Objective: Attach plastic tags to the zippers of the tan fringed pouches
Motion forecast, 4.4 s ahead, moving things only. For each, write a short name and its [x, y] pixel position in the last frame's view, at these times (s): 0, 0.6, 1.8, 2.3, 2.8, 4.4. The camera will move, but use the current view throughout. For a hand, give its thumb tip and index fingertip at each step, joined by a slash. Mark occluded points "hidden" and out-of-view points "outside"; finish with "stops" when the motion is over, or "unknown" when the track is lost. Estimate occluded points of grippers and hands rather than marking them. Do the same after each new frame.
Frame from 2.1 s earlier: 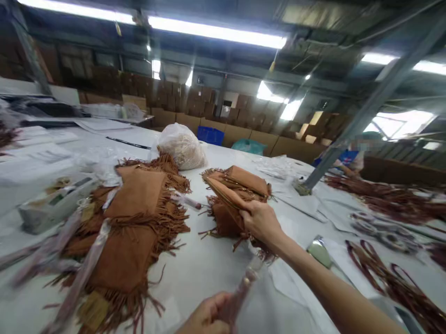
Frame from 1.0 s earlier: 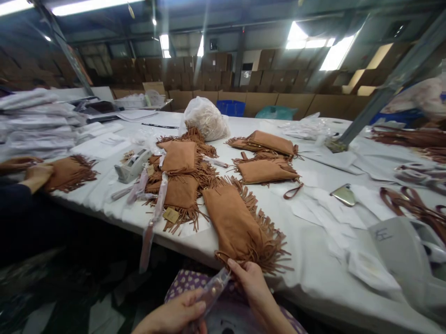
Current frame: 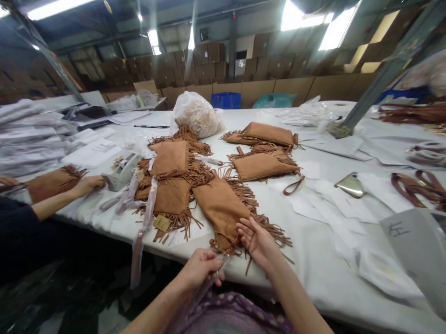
plastic-wrapped strap with clasp: [208, 283] [199, 295] [187, 310] [188, 312] [193, 296] [208, 279]
left hand: [225, 256]/[223, 268] [215, 259]/[214, 268] [161, 298]/[167, 295] [204, 275]/[206, 285] [206, 261]/[205, 277] [209, 272]/[210, 290]
right hand: [248, 217]/[242, 224] [218, 255]/[215, 264] [204, 264]/[206, 279] [204, 260]/[210, 275] [205, 265]/[210, 281] [207, 256]/[211, 279]

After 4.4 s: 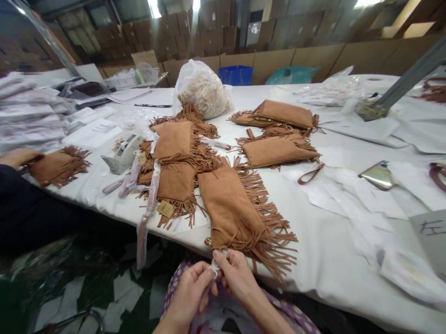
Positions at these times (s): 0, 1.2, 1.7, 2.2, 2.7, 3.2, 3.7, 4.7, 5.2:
plastic-wrapped strap with clasp: [215, 271] hidden hidden [214, 270] [214, 265] [214, 266] [215, 267] [216, 275] [227, 299]
right hand: [213, 249]/[217, 270] outside outside unknown

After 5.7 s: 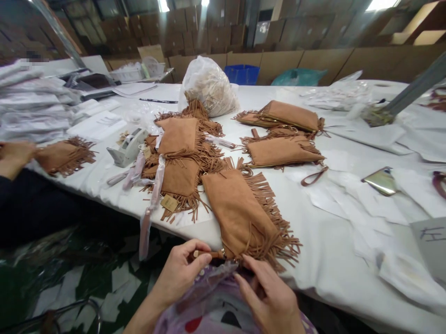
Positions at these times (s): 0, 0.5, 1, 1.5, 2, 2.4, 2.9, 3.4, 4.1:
tan fringed pouch: [238, 213] [241, 208] [235, 204] [237, 205] [238, 205] [238, 206] [240, 206] stops
small white wrapping paper: hidden hidden hidden hidden hidden [388, 215] [385, 198] [386, 213] [294, 231]
left hand: [211, 255]/[213, 256] [248, 261]/[256, 242] [269, 251]/[269, 245] [263, 248]/[261, 240] unknown
right hand: [239, 275]/[239, 254] [259, 254]/[250, 254] [401, 280]/[412, 272] [439, 254]/[431, 262] [370, 210]/[378, 214] [394, 205]/[388, 208] [378, 201]/[375, 209] [378, 200]/[384, 204] [300, 223]/[290, 221]

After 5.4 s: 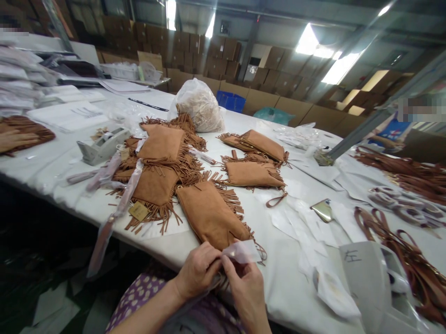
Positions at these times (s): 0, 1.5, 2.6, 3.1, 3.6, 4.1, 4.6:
plastic-wrapped strap with clasp: [199, 299] [188, 292] [183, 294] [177, 303] stops
small white wrapping paper: [240, 252] [186, 272] [202, 269] [201, 267] [198, 260] [194, 262] [197, 261]
left hand: [221, 258]/[224, 263] [184, 276]/[182, 286] [203, 265]/[192, 281] [199, 256]/[203, 260] [198, 261]/[206, 233] [202, 262]/[201, 248] [196, 266]/[195, 274]
right hand: [225, 256]/[229, 245] [235, 266]/[236, 254] [213, 270]/[212, 249] [210, 271]/[211, 249] [202, 266]/[197, 254] [204, 261]/[201, 268] [205, 264]/[194, 246]

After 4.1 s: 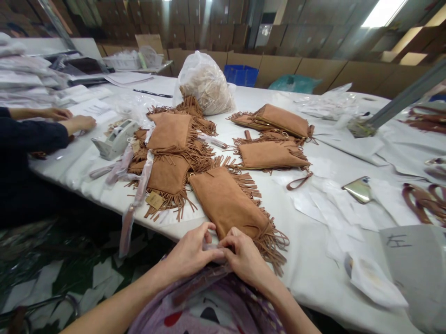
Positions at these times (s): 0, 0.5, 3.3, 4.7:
small white wrapping paper: [211, 248] [215, 247] [208, 261] [209, 255]
left hand: [219, 249]/[218, 235] [214, 252]/[214, 260] [213, 261]/[214, 269] [206, 249]/[205, 264]
right hand: [221, 247]/[219, 254] [223, 250]/[209, 233] [250, 287]/[245, 295] [212, 259]/[212, 279]

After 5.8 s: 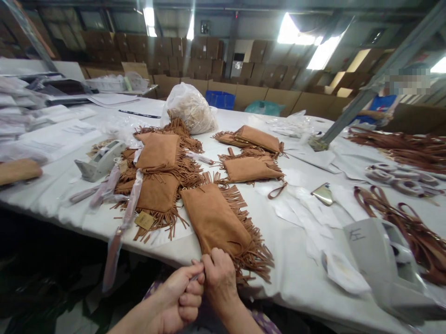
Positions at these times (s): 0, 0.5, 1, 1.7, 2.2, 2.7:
tan fringed pouch: [216, 221] [215, 225] [219, 227] [217, 224] [215, 225] [221, 228]
plastic-wrapped strap with clasp: hidden [198, 289] [196, 294] [193, 301] hidden hidden
small white wrapping paper: [196, 274] hidden hidden [195, 277] [193, 291] [205, 279]
left hand: [200, 264]/[199, 276] [193, 258]/[194, 283] unknown
right hand: [200, 259]/[203, 262] [244, 253]/[241, 232] [262, 246]/[262, 236] [261, 246]/[260, 238] stops

